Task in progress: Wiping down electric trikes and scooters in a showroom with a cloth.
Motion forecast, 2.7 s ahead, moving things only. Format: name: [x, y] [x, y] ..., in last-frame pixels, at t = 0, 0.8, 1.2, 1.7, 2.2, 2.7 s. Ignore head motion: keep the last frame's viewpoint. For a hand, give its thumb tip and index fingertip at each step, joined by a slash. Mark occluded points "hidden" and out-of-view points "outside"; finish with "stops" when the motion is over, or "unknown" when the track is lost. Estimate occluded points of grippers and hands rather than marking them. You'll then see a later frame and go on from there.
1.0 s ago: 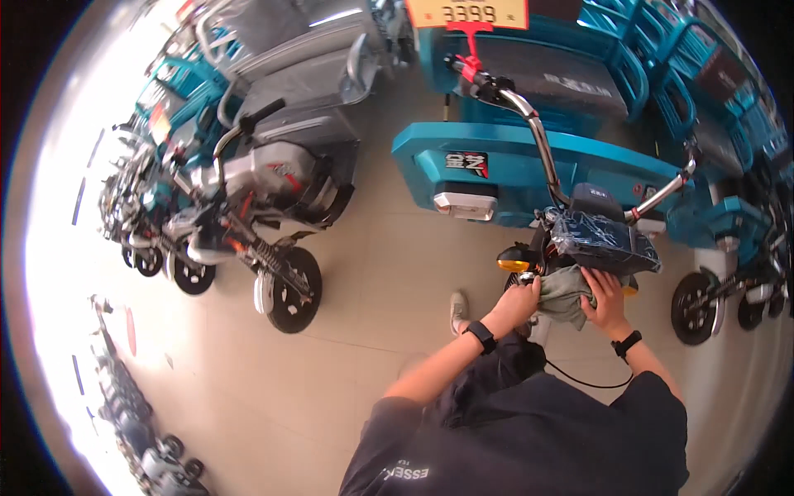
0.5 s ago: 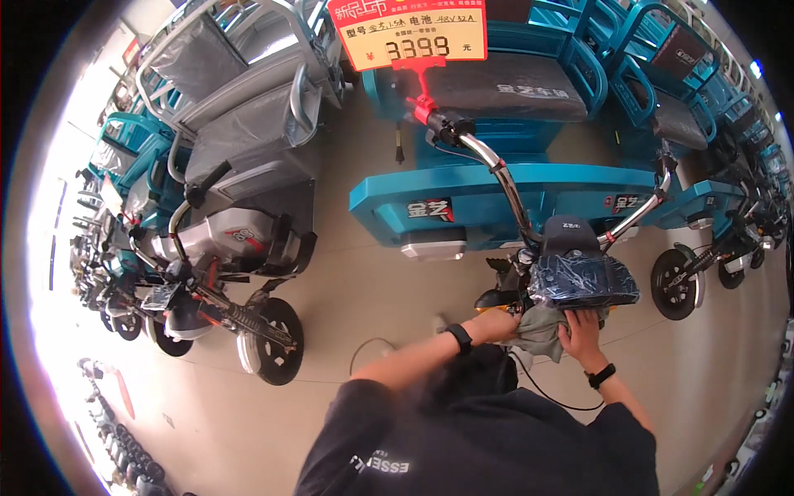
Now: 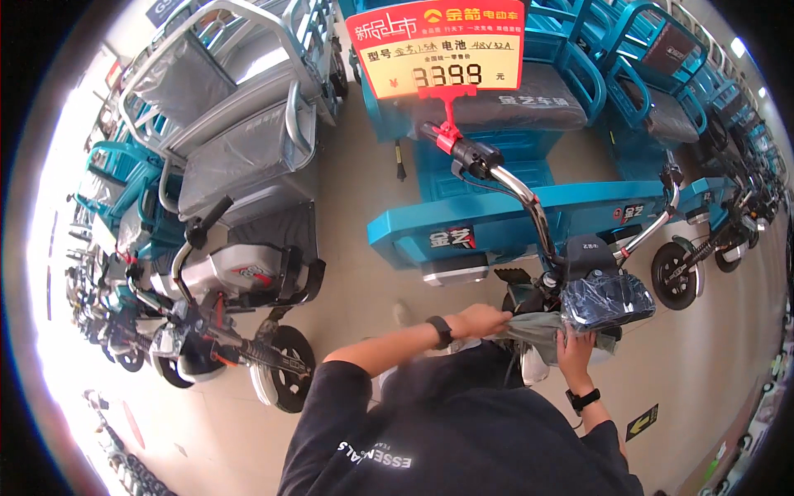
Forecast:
grey-green cloth: [543, 332] [456, 221] [456, 222] [453, 221] [449, 221] [441, 223]
left hand: [501, 330]/[504, 322] [429, 248]/[442, 215] [439, 242]/[441, 204] [435, 241]/[439, 207] [422, 242]/[420, 207] [434, 240]/[427, 201]
right hand: [557, 334]/[563, 325] [440, 238]/[445, 197] [446, 232]/[448, 198] [440, 241]/[443, 199] [440, 238]/[439, 202] [433, 240]/[433, 206]

